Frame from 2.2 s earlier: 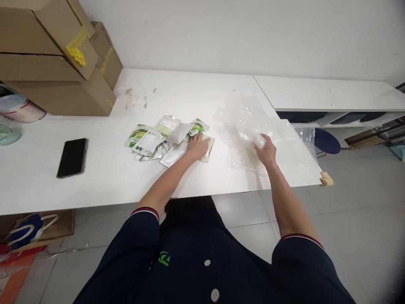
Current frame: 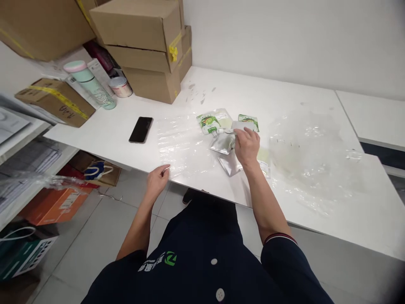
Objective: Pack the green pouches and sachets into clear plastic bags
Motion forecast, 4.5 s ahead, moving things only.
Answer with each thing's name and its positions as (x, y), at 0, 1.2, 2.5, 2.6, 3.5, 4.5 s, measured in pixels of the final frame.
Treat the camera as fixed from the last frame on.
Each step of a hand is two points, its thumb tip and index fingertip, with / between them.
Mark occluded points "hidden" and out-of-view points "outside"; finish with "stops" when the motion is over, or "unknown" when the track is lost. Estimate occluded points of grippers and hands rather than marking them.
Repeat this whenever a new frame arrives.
green and white printed pouch: (224, 142) (170, 168) (174, 170) (170, 168) (174, 150) (170, 160)
clear plastic bag: (184, 148) (177, 145) (180, 146) (179, 145) (177, 137) (174, 156)
left hand: (168, 170)/(169, 166) (165, 182)/(167, 178) (164, 177)/(167, 175) (161, 169)/(163, 168) (166, 166)/(173, 150) (164, 158)/(162, 157)
right hand: (236, 138)/(230, 130) (186, 178)/(183, 169) (199, 167)/(192, 165) (196, 160)/(192, 161) (192, 158)/(178, 147) (190, 143)/(189, 141)

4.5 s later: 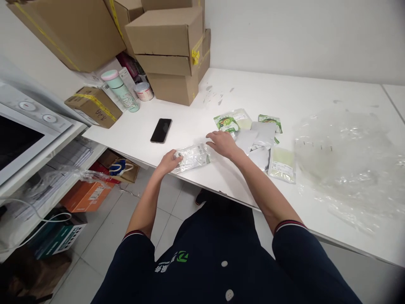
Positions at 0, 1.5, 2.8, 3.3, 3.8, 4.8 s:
green and white printed pouch: (192, 158) (194, 157) (205, 152) (196, 137) (193, 137) (192, 139)
clear plastic bag: (192, 155) (193, 154) (204, 151) (196, 137) (193, 137) (192, 139)
left hand: (183, 157)/(181, 156) (214, 146)/(203, 151) (224, 142)/(206, 146) (214, 138)/(210, 133) (201, 149)/(204, 142) (210, 149)/(197, 138)
right hand: (209, 142)/(208, 140) (198, 158)/(199, 153) (201, 157)/(203, 149) (201, 136)/(201, 138) (218, 164)/(216, 163) (233, 186)/(230, 184)

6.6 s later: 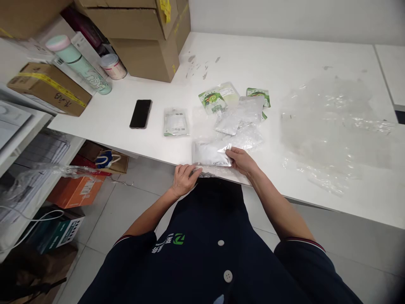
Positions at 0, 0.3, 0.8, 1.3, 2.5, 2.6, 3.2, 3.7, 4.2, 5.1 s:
pale green sachet with silver back: (212, 154) (215, 155) (213, 155) (206, 135) (205, 133) (205, 131) (204, 139) (199, 148) (190, 118) (186, 113)
clear plastic bag: (218, 144) (221, 144) (219, 141) (214, 128) (210, 130) (210, 129) (216, 130) (203, 143) (190, 118) (186, 113)
left hand: (196, 174)/(201, 171) (194, 172)/(197, 171) (196, 171)/(202, 168) (190, 125)/(191, 132) (200, 131)/(197, 121) (199, 131)/(197, 123) (218, 133)/(216, 128) (208, 144)/(206, 140) (196, 127)/(198, 119) (193, 124)/(193, 116)
right hand: (224, 151)/(225, 153) (226, 150)/(230, 154) (226, 177)/(218, 161) (220, 127)/(215, 114) (211, 126)/(209, 121) (210, 124)/(207, 118) (227, 135)/(227, 121) (208, 143)/(209, 129) unknown

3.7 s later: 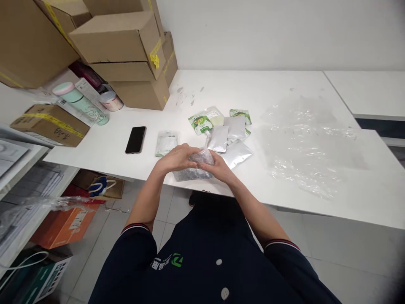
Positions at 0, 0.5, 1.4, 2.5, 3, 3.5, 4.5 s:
pale green sachet with silver back: (192, 168) (181, 141) (178, 136) stops
silver foil sachet: (218, 139) (218, 139) (218, 139) (216, 138) (340, 72) (212, 167) (208, 174)
clear plastic bag: (195, 163) (181, 141) (178, 136) stops
clear plastic bag: hidden hidden (298, 149) (208, 179) (217, 144) (211, 163) (211, 159)
left hand: (199, 164)/(198, 159) (188, 148)/(189, 141) (185, 146)/(184, 139) (182, 170)/(184, 168) (192, 158)/(189, 154) (206, 184)/(207, 182) (193, 177)/(197, 176)

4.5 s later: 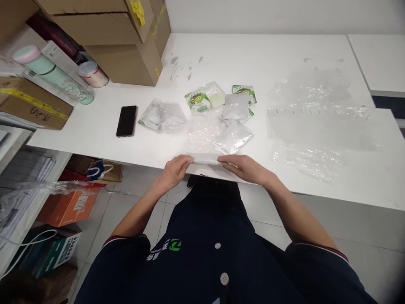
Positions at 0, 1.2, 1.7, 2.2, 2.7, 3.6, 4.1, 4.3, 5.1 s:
silver foil sachet: (206, 158) (211, 163) (209, 148) (209, 150) (203, 152) (176, 139) (173, 136) stops
clear plastic bag: (209, 142) (213, 150) (209, 146) (214, 148) (205, 148) (176, 139) (173, 136) stops
clear plastic bag: hidden hidden hidden hidden hidden hidden (321, 123) (325, 108) (332, 99)
left hand: (189, 161)/(193, 160) (191, 164)/(198, 152) (195, 142)/(199, 137) (219, 145)/(216, 137) (218, 141)/(208, 143) (189, 151)/(189, 139) (202, 151)/(203, 143) (212, 153)/(213, 148) (234, 146)/(237, 143)
right hand: (225, 165)/(217, 161) (231, 164)/(226, 156) (224, 141)/(226, 128) (225, 137)/(226, 135) (212, 145)/(215, 132) (191, 140)/(188, 138) (295, 138)/(300, 131) (325, 129)/(315, 127) (353, 124)/(342, 124)

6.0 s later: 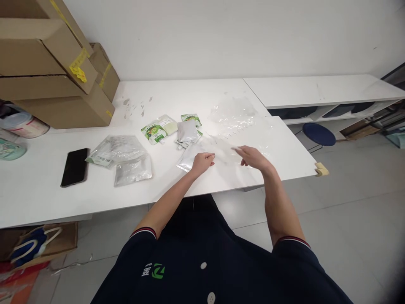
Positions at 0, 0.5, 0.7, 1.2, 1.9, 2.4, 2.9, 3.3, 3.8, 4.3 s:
silver foil sachet with pale green front: (189, 158) (189, 158) (189, 158) (188, 160) (173, 169) (172, 187) (173, 188) (174, 187) (172, 177) (179, 186)
clear plastic bag: (221, 148) (208, 98) (167, 143) (174, 157) (177, 163) (176, 165) (175, 165) (174, 166) (174, 162) (181, 170)
left hand: (214, 157)/(215, 156) (188, 159)/(183, 149) (159, 170)/(161, 169) (166, 184)/(171, 178) (183, 194)/(190, 188) (177, 205)/(180, 201) (168, 204)/(169, 203) (165, 198)/(168, 195) (173, 190)/(171, 178) (167, 192)/(172, 186)
right hand: (234, 148)/(231, 150) (210, 157)/(202, 156) (195, 168)/(192, 157) (202, 166)/(194, 159) (200, 169)/(193, 160) (190, 190)/(178, 183) (188, 195)/(177, 187) (195, 187)/(188, 184) (187, 170)/(189, 165) (198, 184)/(195, 180)

